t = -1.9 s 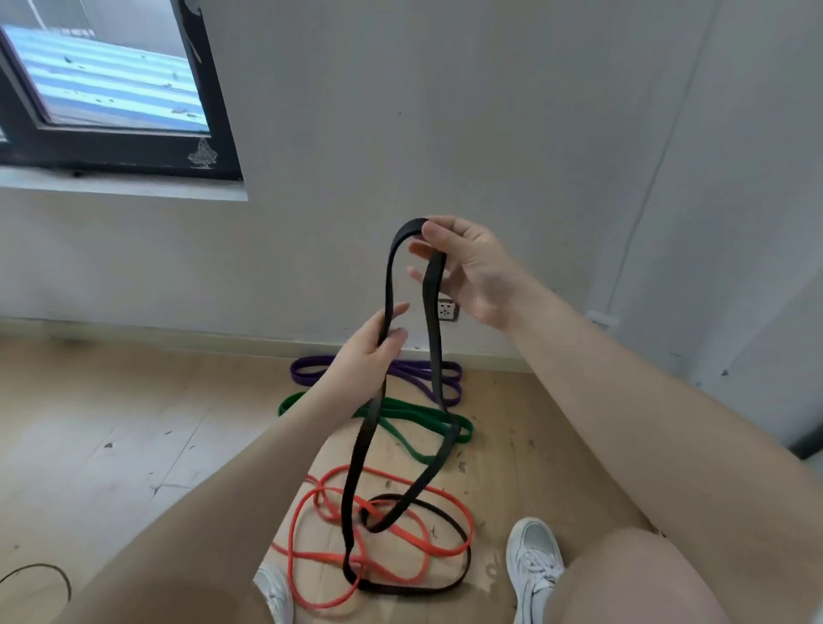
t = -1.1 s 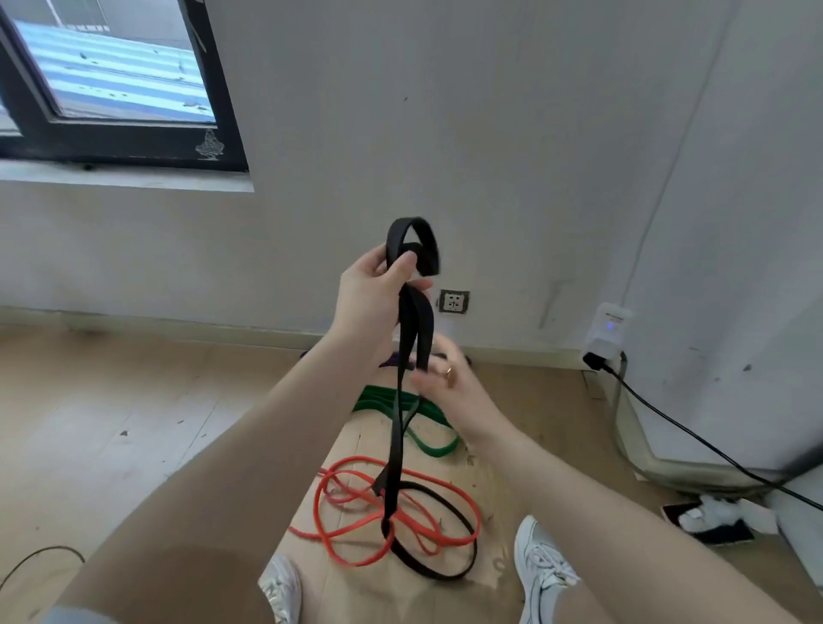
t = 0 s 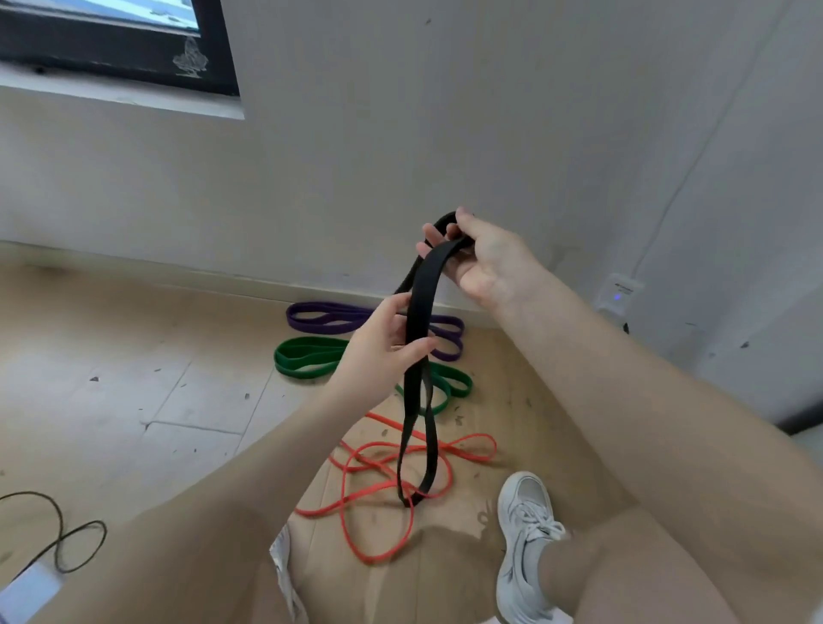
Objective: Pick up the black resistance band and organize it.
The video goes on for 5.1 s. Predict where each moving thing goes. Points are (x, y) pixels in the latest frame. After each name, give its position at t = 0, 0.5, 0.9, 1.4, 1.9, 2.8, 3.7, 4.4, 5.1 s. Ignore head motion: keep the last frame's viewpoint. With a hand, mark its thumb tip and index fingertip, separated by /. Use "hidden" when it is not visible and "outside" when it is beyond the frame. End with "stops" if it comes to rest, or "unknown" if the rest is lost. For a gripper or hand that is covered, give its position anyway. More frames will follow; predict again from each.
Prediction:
black resistance band: (419, 328) (395, 349) (398, 334) (378, 295) (358, 348) (361, 367) (374, 338) (380, 340) (398, 308)
orange resistance band: (386, 479) (386, 479) (386, 479) (386, 479) (368, 451) (445, 357) (446, 487) stops
left hand: (437, 338)/(422, 294) (386, 283)/(386, 279) (347, 273)/(376, 298) (387, 310)/(391, 289) (362, 279)/(369, 271) (342, 316)/(349, 307) (359, 282)/(361, 271) (369, 312)/(374, 325) (392, 332)/(393, 321)
right hand: (448, 211)/(447, 222) (386, 376)/(387, 362) (405, 268)/(395, 267) (404, 171)/(395, 190) (383, 451)/(360, 427) (518, 306)/(520, 305) (374, 318)/(377, 288) (395, 319)/(378, 314) (466, 244)/(439, 240)

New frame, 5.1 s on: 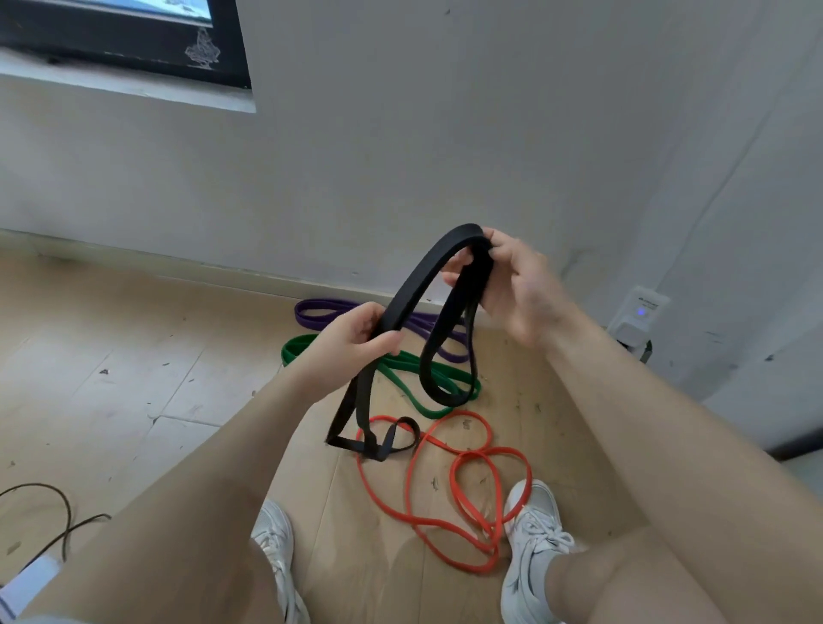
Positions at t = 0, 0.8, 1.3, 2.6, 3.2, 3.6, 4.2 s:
black resistance band: (409, 315) (388, 335) (437, 310) (434, 335) (426, 391) (433, 372) (415, 393)
left hand: (402, 339)/(404, 328) (464, 181)/(441, 127) (394, 269)/(410, 251) (410, 252)/(412, 231) (428, 281)/(443, 270) (440, 270)/(455, 239) (434, 292)/(443, 276)
right hand: (483, 250)/(454, 246) (438, 187)/(429, 149) (465, 159)/(458, 148) (460, 291)/(461, 270) (436, 277)/(444, 268) (451, 265)/(453, 256) (439, 276)/(448, 263)

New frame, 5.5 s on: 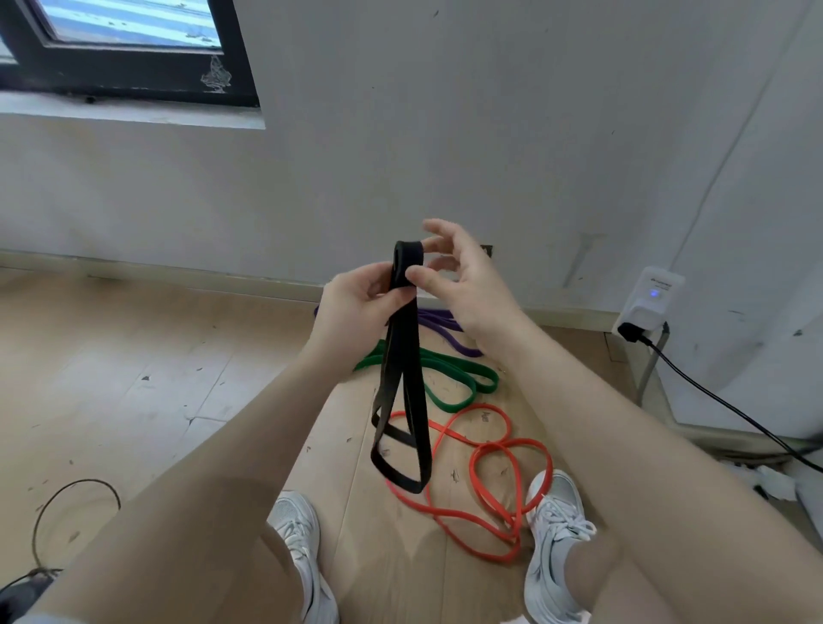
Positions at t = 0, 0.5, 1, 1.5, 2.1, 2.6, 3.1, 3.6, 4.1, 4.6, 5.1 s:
black resistance band: (404, 360) (402, 321) (390, 347) (404, 335) (396, 355) (395, 341) (402, 352) (393, 366) (402, 343) (389, 307) (353, 300)
left hand: (410, 288)/(417, 268) (403, 242)/(394, 232) (403, 259)/(394, 250) (398, 258)/(396, 241) (399, 286)/(411, 265) (380, 264)/(386, 242) (386, 280)/(408, 267) (388, 294)/(406, 283) (411, 333)/(420, 323) (396, 282)/(398, 272) (357, 273)/(361, 267)
right hand: (408, 267)/(418, 228) (394, 296)/(414, 276) (394, 309)/(395, 295) (397, 312)/(397, 280) (410, 348)/(397, 337) (410, 343)/(405, 329) (398, 344)/(380, 323) (375, 342)/(363, 319) (386, 289)/(380, 287) (367, 262)/(365, 254) (397, 333)/(394, 335)

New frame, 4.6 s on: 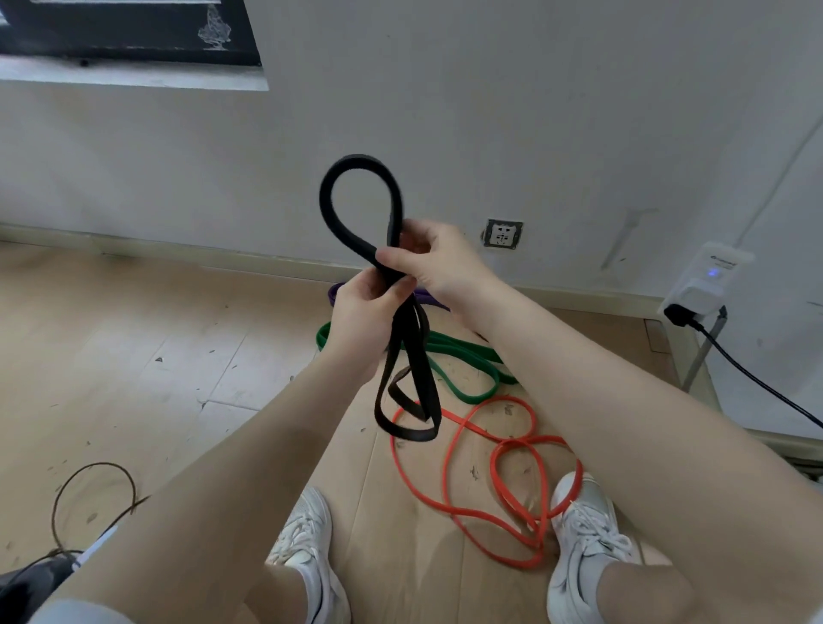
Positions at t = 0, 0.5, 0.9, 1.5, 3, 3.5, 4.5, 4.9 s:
black resistance band: (403, 302) (362, 290) (334, 305) (337, 341) (344, 347) (340, 348) (369, 312) (389, 312)
left hand: (411, 273)/(414, 260) (366, 259)/(372, 252) (320, 269)/(328, 266) (297, 276)/(305, 281) (286, 314)/(292, 321) (280, 318)/(284, 323) (370, 272)/(373, 266) (383, 273)/(385, 275)
right hand: (375, 249)/(375, 238) (413, 327)/(409, 329) (457, 370)/(456, 360) (517, 403)/(505, 378) (555, 356)/(539, 352) (548, 356)/(540, 350) (336, 337)/(345, 299) (405, 317)/(382, 310)

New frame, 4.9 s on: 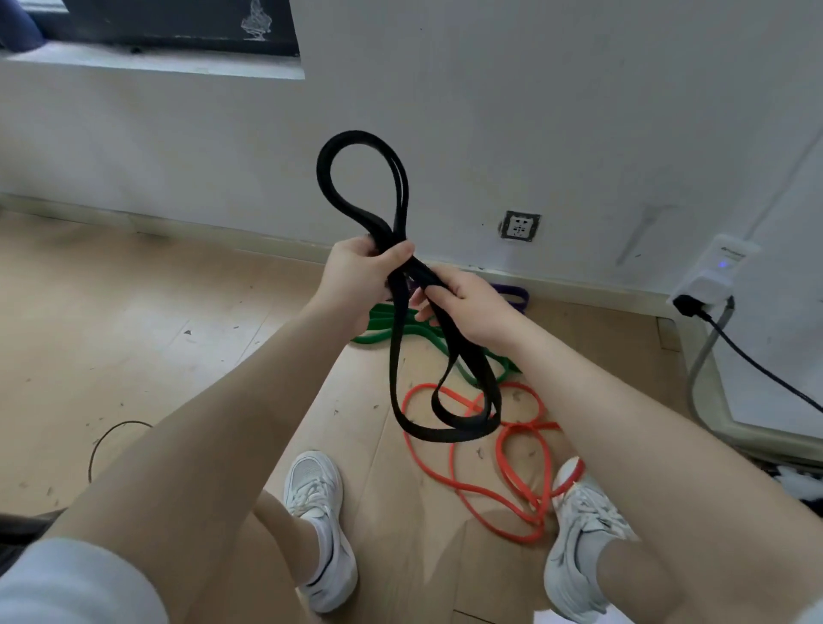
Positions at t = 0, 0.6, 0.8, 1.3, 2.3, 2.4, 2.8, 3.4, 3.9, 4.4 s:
black resistance band: (411, 280) (434, 273) (424, 274) (402, 308) (409, 367) (411, 369) (413, 367) (418, 356) stops
green resistance band: (424, 333) (424, 333) (424, 333) (424, 333) (424, 333) (424, 333) (424, 333) (424, 333) (419, 270) (420, 271)
left hand: (408, 243)/(409, 246) (431, 238)/(436, 241) (408, 228)/(409, 237) (374, 298)/(373, 305) (360, 368)/(356, 385) (368, 372)/(369, 383) (365, 370)/(356, 379) (364, 365)/(373, 372) (370, 353)/(370, 340) (366, 333)/(365, 323)
right hand: (425, 286)/(405, 279) (408, 297)/(425, 246) (400, 325)/(447, 272) (436, 337)/(434, 323) (463, 395)/(452, 382) (468, 403)/(453, 382) (464, 388)/(479, 375) (476, 379)/(485, 360) (488, 359)/(487, 348) (477, 343)/(480, 333)

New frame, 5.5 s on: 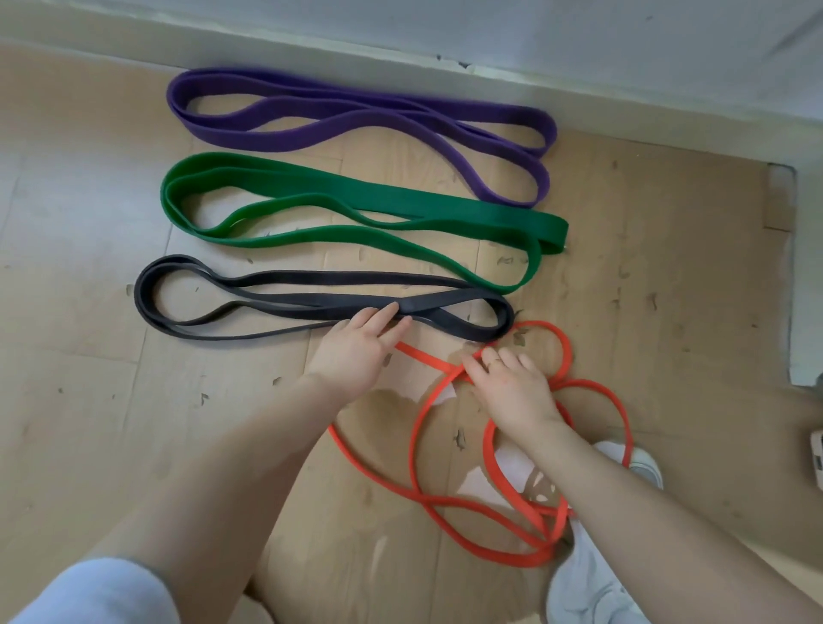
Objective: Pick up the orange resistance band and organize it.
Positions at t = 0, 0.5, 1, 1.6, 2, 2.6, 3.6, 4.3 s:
orange resistance band: (486, 444) (484, 495) hidden hidden hidden hidden hidden hidden
left hand: (387, 340)/(410, 302) (393, 363)/(420, 328) unknown
right hand: (505, 388)/(482, 368) (490, 455)/(491, 448) unknown

